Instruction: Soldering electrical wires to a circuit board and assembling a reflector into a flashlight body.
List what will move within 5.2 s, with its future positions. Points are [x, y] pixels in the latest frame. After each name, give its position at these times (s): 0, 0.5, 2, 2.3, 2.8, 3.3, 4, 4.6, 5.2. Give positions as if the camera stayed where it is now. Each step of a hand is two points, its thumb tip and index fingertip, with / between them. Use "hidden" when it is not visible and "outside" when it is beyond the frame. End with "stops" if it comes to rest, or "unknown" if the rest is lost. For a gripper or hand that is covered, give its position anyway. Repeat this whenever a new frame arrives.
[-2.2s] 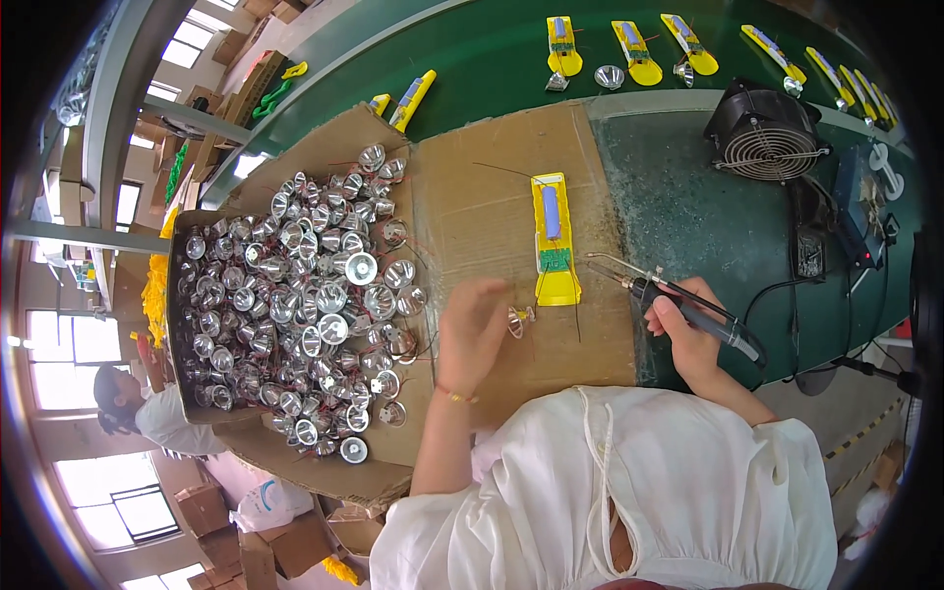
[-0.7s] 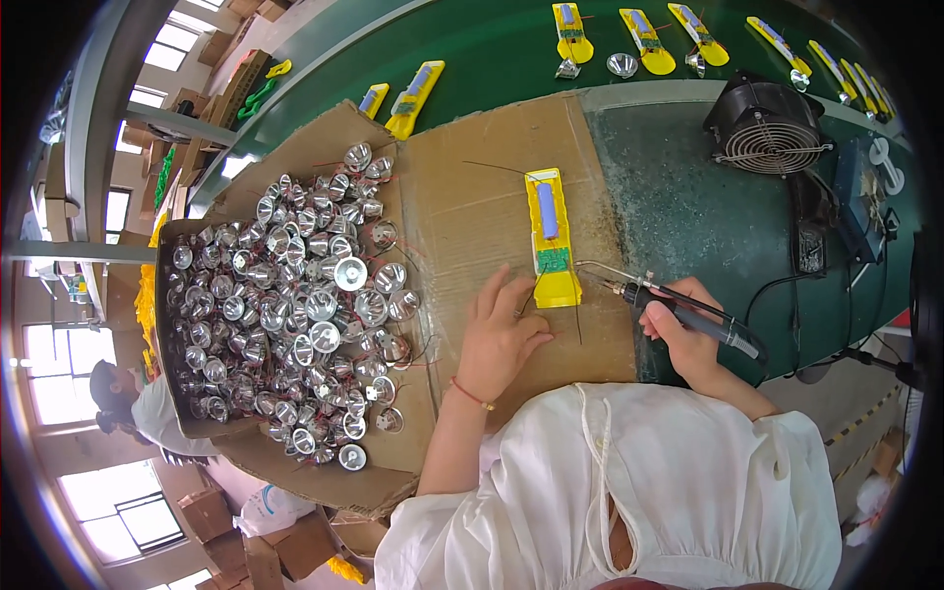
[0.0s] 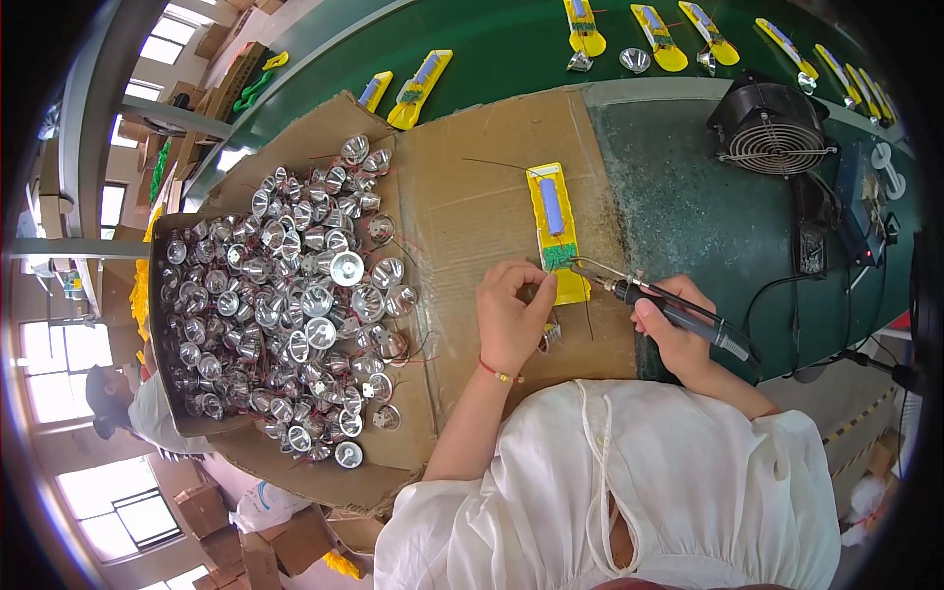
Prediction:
soldering iron: [679, 311] [693, 306] [708, 274] [711, 280] [859, 317] [813, 206] hidden hidden hidden
brown cardboard box: [180, 322] [180, 322] [180, 322] [180, 322] [140, 252] [162, 284] [208, 310] [194, 309] [204, 303]
yellow flashlight body: [420, 88] [420, 88] [518, 193] [522, 250] stops
silver reflector with wires: [550, 335] [548, 335] [519, 75] stops
left hand: [548, 277]/[540, 278] [547, 277]/[540, 278] [542, 231]/[504, 180] [351, 174]/[273, 152] [112, 323]/[86, 335] [170, 373]/[168, 373] [189, 385]/[184, 379] [205, 368]/[182, 412] [226, 359]/[183, 405]
right hand: [639, 301]/[648, 296] [659, 292]/[662, 287] [677, 257]/[681, 259] [681, 260]/[685, 262] [857, 284]/[855, 283] [794, 192]/[800, 194] [245, 263]/[259, 235] [178, 246]/[190, 188] [197, 227]/[209, 186]

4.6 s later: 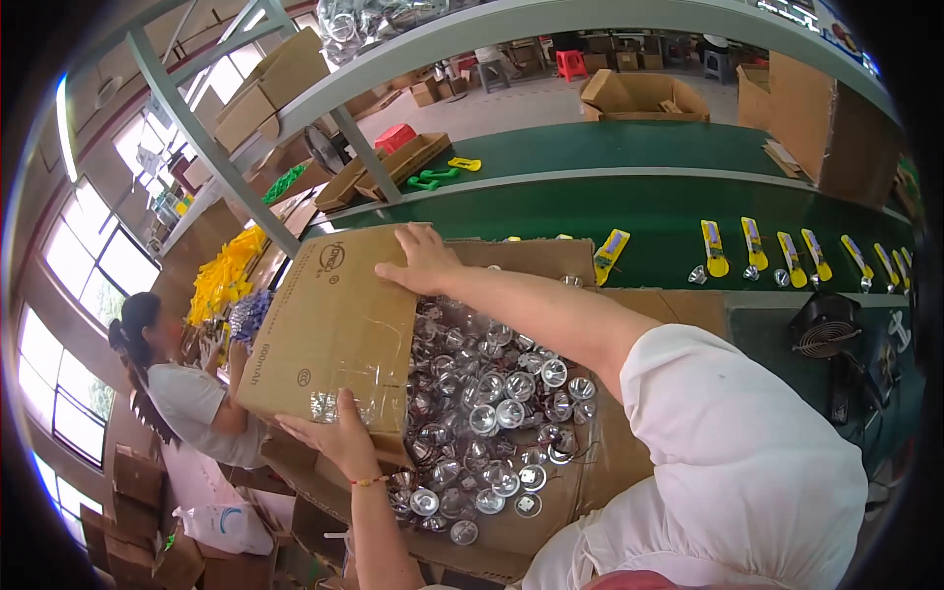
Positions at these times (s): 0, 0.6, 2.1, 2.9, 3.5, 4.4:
brown cardboard box: [336, 332] [349, 335] [373, 339] [265, 298] [225, 331] [209, 185]
left hand: [345, 390]/[277, 412] [383, 395]/[299, 408] [315, 438]/[320, 421] [185, 383]/[195, 351] [134, 405]/[148, 360] [268, 482]/[268, 460]
right hand: [378, 268]/[404, 229] [410, 267]/[423, 239] [465, 248]/[469, 236] [421, 172]/[411, 168] [393, 110]/[388, 92] unknown

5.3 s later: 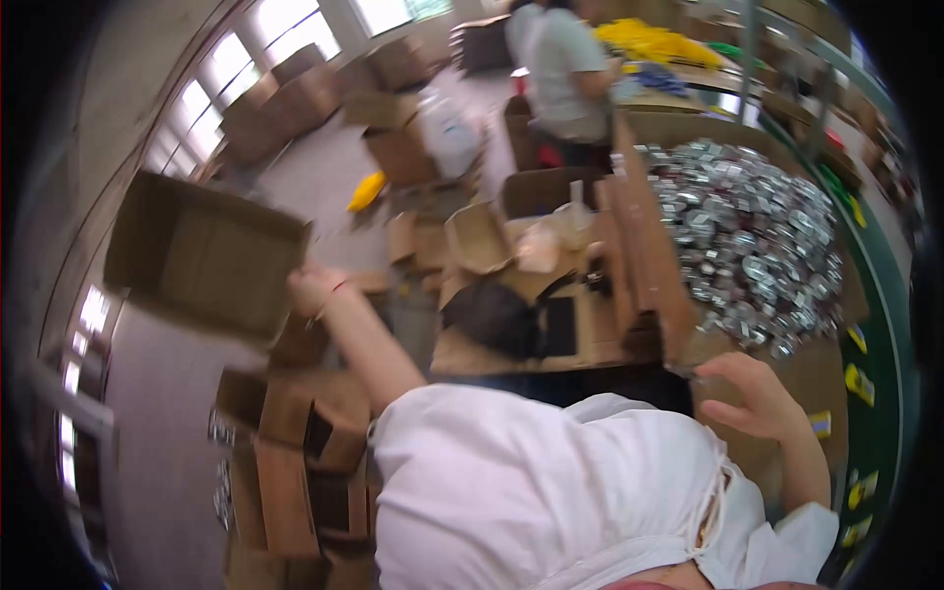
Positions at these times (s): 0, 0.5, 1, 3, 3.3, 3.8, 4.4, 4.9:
soldering iron: hidden hidden hidden hidden [756, 576] [758, 535] stops
brown cardboard box: [207, 258] [216, 267] [169, 436] hidden hidden hidden hidden hidden
silver reflector with wires: hidden hidden hidden [828, 343] [758, 439] [750, 450] stops
left hand: [289, 268]/[295, 268] [284, 286]/[291, 295] [246, 217]/[225, 229] [831, 341]/[828, 339] [778, 439]/[773, 437] [768, 451]/[765, 447] stops
right hand: [707, 410]/[704, 374] [752, 395]/[752, 369] [755, 417]/[758, 390] unknown

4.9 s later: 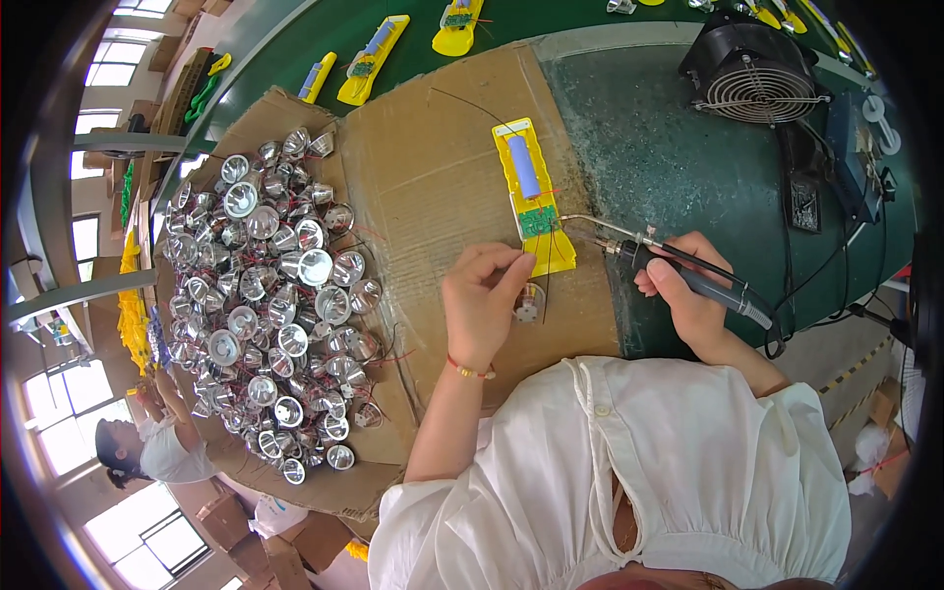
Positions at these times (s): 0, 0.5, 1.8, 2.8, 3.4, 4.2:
soldering iron: [693, 279] [675, 272] [713, 245] [713, 228] [710, 217] [722, 216]
yellow flashlight body: [459, 24] [459, 24] outside [513, 190] [513, 190] [524, 217]
silver reflector with wires: [528, 302] [530, 298] [607, 14] stops
left hand: [528, 255]/[525, 260] [524, 245]/[522, 255] [515, 10]/[510, 22] [214, 247]/[170, 263] [318, 217]/[281, 211] [556, 259]/[537, 215]
right hand: [651, 260]/[655, 255] [629, 254]/[634, 250] [687, 224]/[689, 225] [686, 198]/[686, 210] [680, 190]/[680, 201] [705, 189]/[698, 200]

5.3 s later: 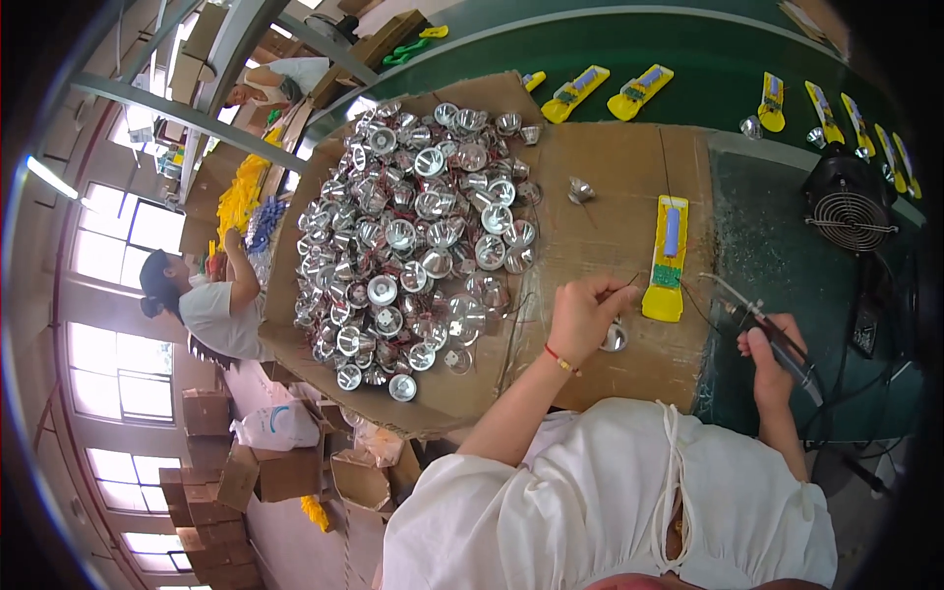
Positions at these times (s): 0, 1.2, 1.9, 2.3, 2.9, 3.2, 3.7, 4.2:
soldering iron: [779, 347] [762, 354] [751, 356] [746, 354] [753, 351] [750, 347] [749, 345] [776, 349]
silver reflector with wires: [612, 338] hidden hidden hidden hidden [635, 330] [637, 324] [740, 131]
left hand: [628, 291]/[626, 291] [649, 298]/[644, 298] [649, 296]/[643, 298] [649, 297]/[643, 299] [648, 294]/[643, 298] [650, 292]/[644, 298] [651, 293]/[641, 298] [633, 274]/[633, 282]
right hand: [755, 327]/[758, 321] [738, 337]/[741, 335] [727, 336]/[732, 336] [721, 334]/[727, 333] [731, 329]/[734, 329] [724, 324]/[727, 324] [723, 322]/[726, 322] [755, 319]/[757, 321]

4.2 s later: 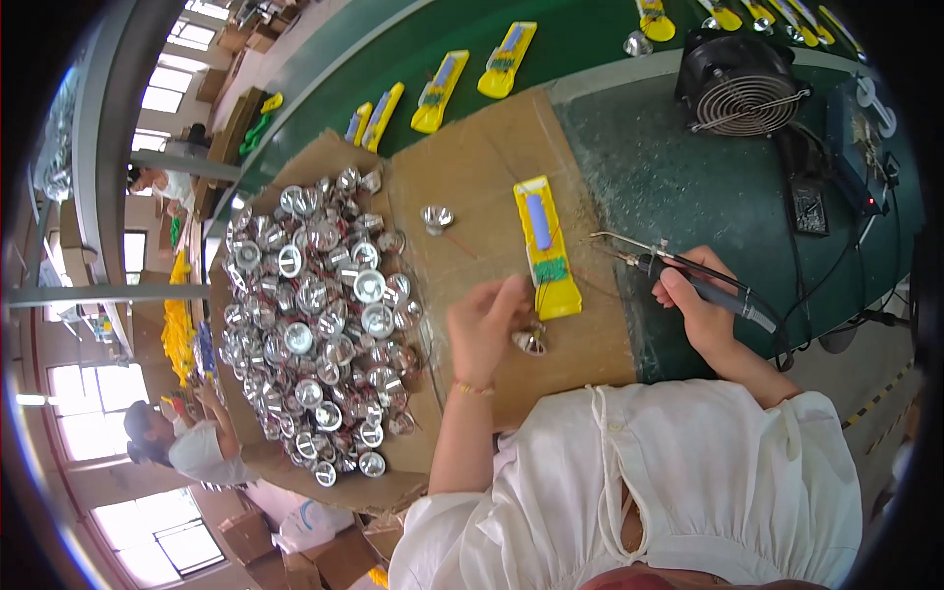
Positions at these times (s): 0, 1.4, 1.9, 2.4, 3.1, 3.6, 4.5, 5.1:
soldering iron: [705, 289] [717, 268] [668, 294] [658, 291] [656, 288] [652, 284] [709, 272] [715, 270]
yellow flashlight body: [506, 59] [506, 59] [506, 59] [506, 59] [506, 59] [506, 59] [550, 136] [537, 17]
yellow flashlight body: [440, 90] [440, 90] [440, 90] [440, 90] [440, 90] [440, 90] [440, 90] [512, 137]
silver reflector with wires: [437, 218] hidden hidden [522, 307] [524, 309] [530, 313] [537, 215] [535, 66]
left hand: [516, 279]/[523, 283] [460, 241]/[455, 231] [523, 270]/[518, 272] [524, 266]/[521, 271] [525, 265]/[520, 272] [531, 266]/[527, 275] [530, 178]/[525, 186] [547, 190]/[512, 145]
right hand: [667, 270]/[671, 269] [682, 248]/[683, 247] [626, 283]/[635, 275] [617, 281]/[625, 276] [620, 277]/[628, 273] [610, 272]/[618, 269] [672, 254]/[678, 253] [680, 251]/[684, 251]

